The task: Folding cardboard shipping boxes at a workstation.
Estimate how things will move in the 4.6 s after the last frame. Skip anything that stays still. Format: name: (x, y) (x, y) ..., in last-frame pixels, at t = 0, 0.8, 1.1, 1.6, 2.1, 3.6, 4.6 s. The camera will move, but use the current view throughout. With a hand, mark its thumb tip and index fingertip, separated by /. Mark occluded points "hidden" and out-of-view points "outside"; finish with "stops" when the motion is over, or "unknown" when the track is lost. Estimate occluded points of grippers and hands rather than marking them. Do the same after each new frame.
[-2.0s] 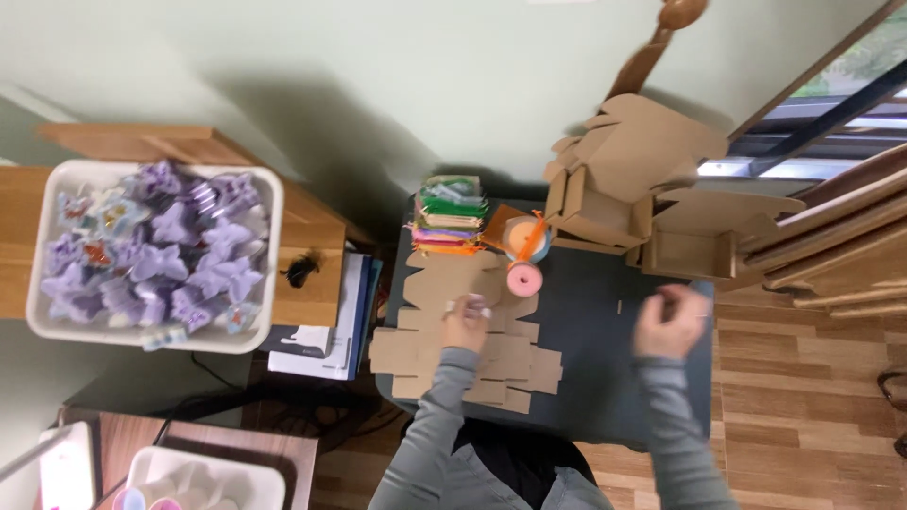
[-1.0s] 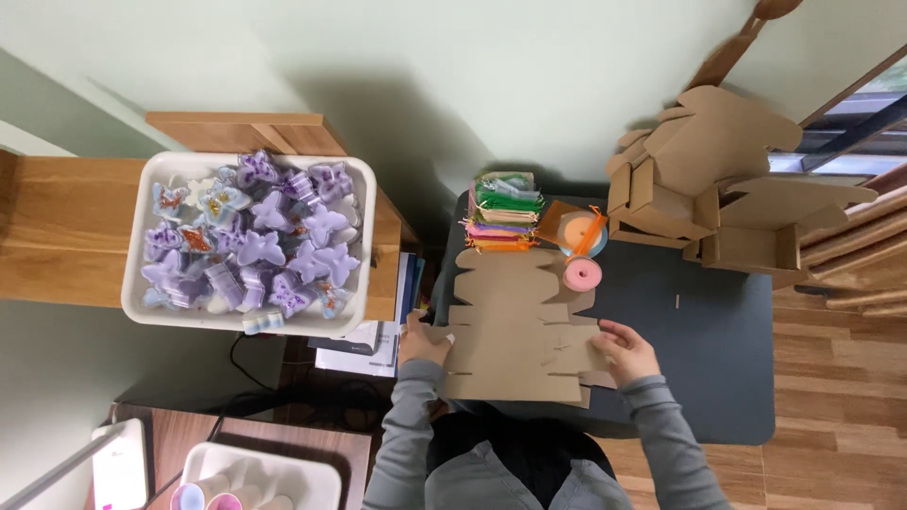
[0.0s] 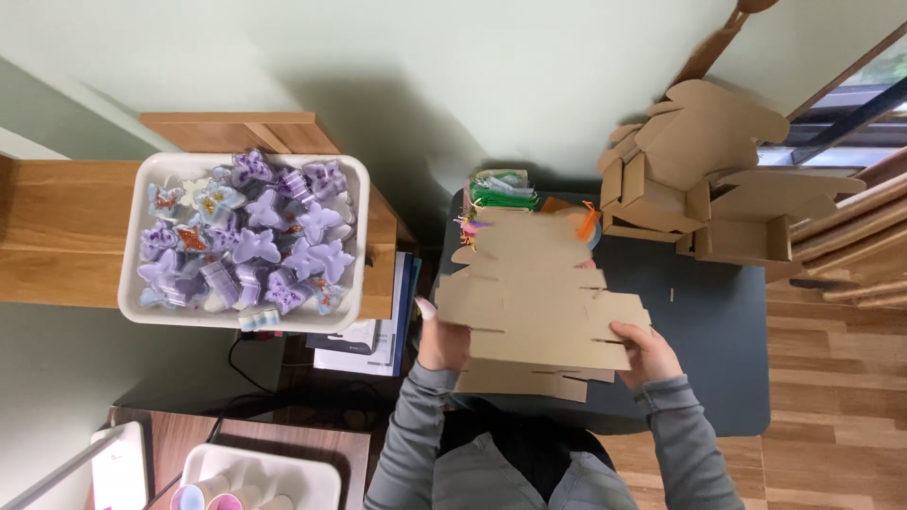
brown cardboard mailer box blank: (536, 295) (533, 284) (538, 285) (549, 292) (543, 293) (551, 292) (546, 310)
left hand: (423, 295)/(470, 280) (493, 321)/(489, 317) (499, 331)/(486, 298) (473, 312)/(473, 293) (489, 324)/(489, 320) (517, 345)/(476, 308) (464, 304)/(484, 286)
right hand: (620, 324)/(608, 319) (576, 324)/(583, 307) (570, 332)/(589, 301) (606, 329)/(608, 293) (591, 336)/(595, 298) (597, 333)/(603, 293) (608, 352)/(599, 307)

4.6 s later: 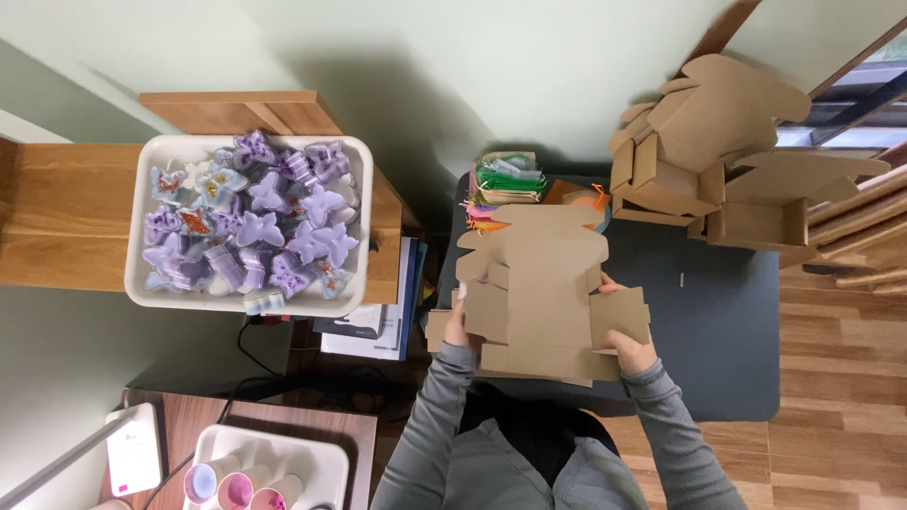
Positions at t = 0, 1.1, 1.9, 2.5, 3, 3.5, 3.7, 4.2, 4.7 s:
brown cardboard mailer box blank: (548, 297) (538, 310) (539, 314) (541, 318) (544, 322) (544, 322) (542, 320) (548, 320) (550, 315)
left hand: (465, 292)/(486, 274) (486, 299)/(481, 288) (478, 293)/(488, 288) (480, 286)/(492, 280) (489, 280)/(493, 271) (478, 280)/(493, 281) (483, 273)/(482, 273) (513, 290)/(517, 295) (510, 303)/(516, 302)
right hand: (610, 340)/(602, 295) (583, 357)/(576, 297) (593, 323)/(601, 272) (593, 311)/(590, 279) (610, 292)/(586, 282) (583, 295)/(580, 276) (575, 299)/(571, 304) stops

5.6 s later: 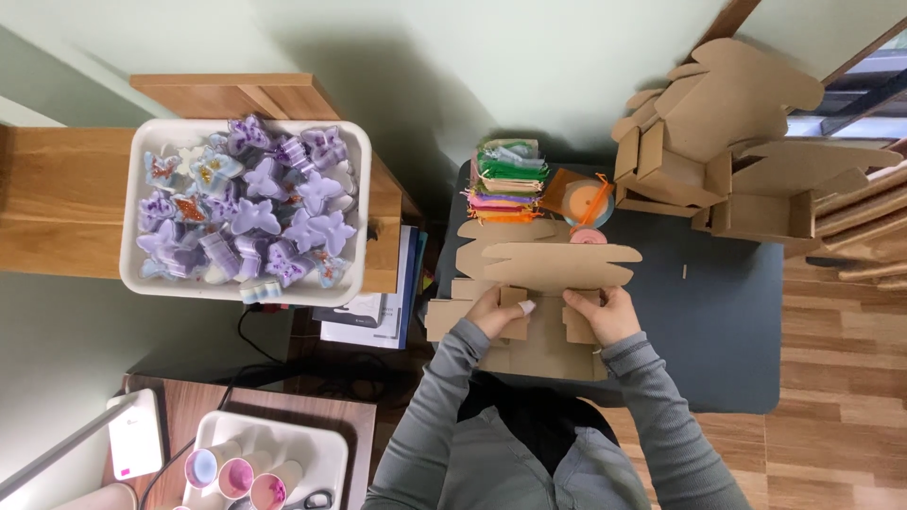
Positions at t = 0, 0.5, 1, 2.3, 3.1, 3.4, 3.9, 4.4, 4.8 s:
brown cardboard mailer box blank: (548, 306) (570, 279) (575, 277) (547, 262) (542, 266) stops
left hand: (530, 303)/(525, 288) (488, 296)/(496, 275) (516, 322)/(511, 309) (498, 295)/(486, 267) (490, 297)/(480, 267) (489, 298)/(479, 267) (480, 297)/(469, 268) (487, 297)/(478, 271) (489, 297)/(475, 269)
right hand: (567, 296)/(574, 283) (597, 281)/(604, 271) (606, 279)/(613, 270) (636, 282)/(617, 257) (649, 329)/(636, 288) (619, 353)/(616, 298) (606, 341)/(604, 320) (597, 320)/(593, 308) (610, 311)/(653, 260)

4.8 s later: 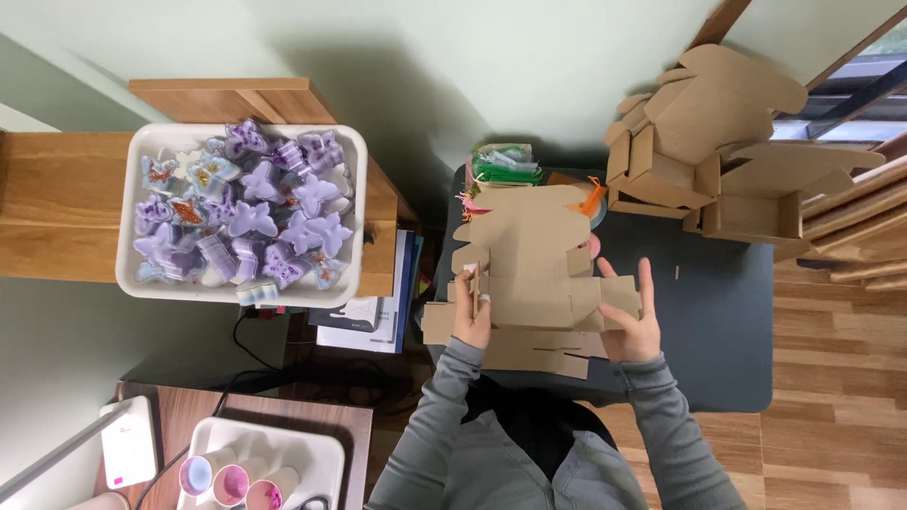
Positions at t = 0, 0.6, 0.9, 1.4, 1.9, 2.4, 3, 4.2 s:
brown cardboard mailer box blank: (531, 266) (546, 274) (548, 284) (548, 292) (546, 288) (547, 297) (547, 305) (547, 312)
left hand: (485, 298)/(470, 270) (495, 307)/(485, 272) (497, 308)/(487, 272) (513, 299)/(487, 271) (513, 312)/(492, 278) (523, 309)/(507, 279) (513, 311)/(500, 280) (513, 320)/(494, 292)
right hand: (605, 310)/(646, 258) (621, 314)/(608, 274) (608, 301)/(606, 277) (629, 293)/(623, 279) (581, 292)/(601, 281) (569, 302)/(581, 283) (566, 317)/(589, 292) (564, 312)/(583, 317)

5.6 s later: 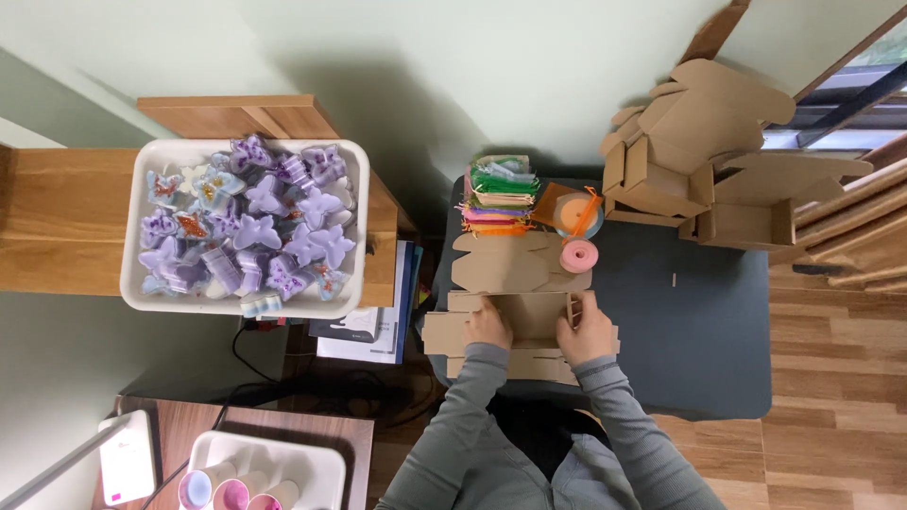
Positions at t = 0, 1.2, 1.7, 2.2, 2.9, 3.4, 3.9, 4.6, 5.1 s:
brown cardboard mailer box blank: (536, 317) (538, 318) (541, 310) (539, 303) (537, 317) (543, 307) (557, 300) stops
left hand: (500, 312)/(485, 302) (504, 316)/(492, 304) (509, 310)/(490, 277) (501, 314)/(495, 283) (507, 307)/(499, 292) (504, 313)/(496, 282) (545, 332)/(513, 278) (535, 354)/(522, 314) (531, 328)/(519, 311)
right hand: (565, 315)/(573, 297) (569, 319)/(580, 300) (570, 310)/(581, 292) (565, 311)/(571, 283) (567, 306)/(569, 290) (574, 307)/(577, 298) (584, 310)/(583, 296) (591, 304)/(588, 292) (589, 302)/(592, 276)

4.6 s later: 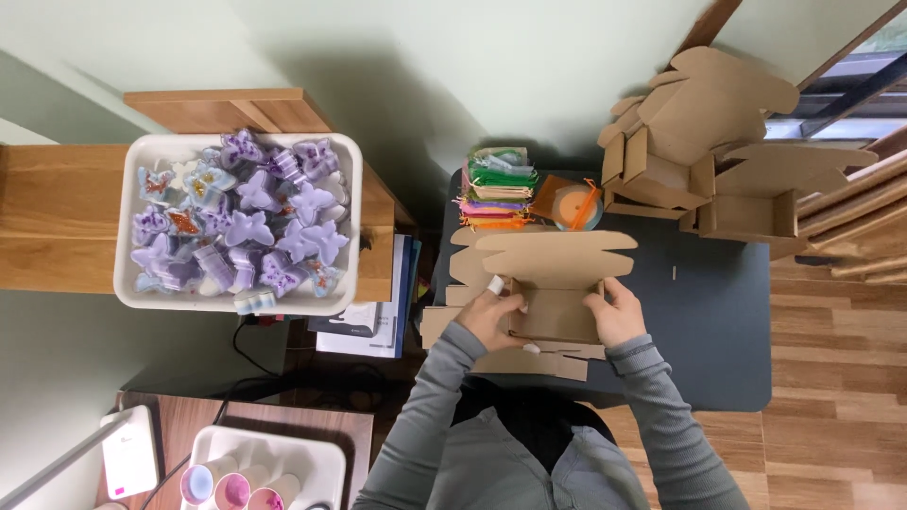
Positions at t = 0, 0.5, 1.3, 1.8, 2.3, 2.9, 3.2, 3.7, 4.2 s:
brown cardboard mailer box blank: (556, 289) (553, 295) (545, 307) (550, 300) (545, 289) (547, 286) stops
left hand: (533, 349)/(520, 309) (529, 322)/(517, 305) (512, 298)/(501, 281) (511, 283)/(502, 273) (500, 294)/(504, 277) (505, 281)/(502, 273) (495, 283)/(503, 273) (499, 276)/(484, 260) (508, 279)/(492, 266)
right hand: (589, 297)/(586, 285) (588, 296)/(590, 270) (580, 300)/(581, 283) (592, 287)/(586, 278) (589, 288)/(576, 267) (587, 285)/(579, 266) (591, 287)/(591, 265) (594, 284)/(606, 274) (600, 283)/(608, 288)

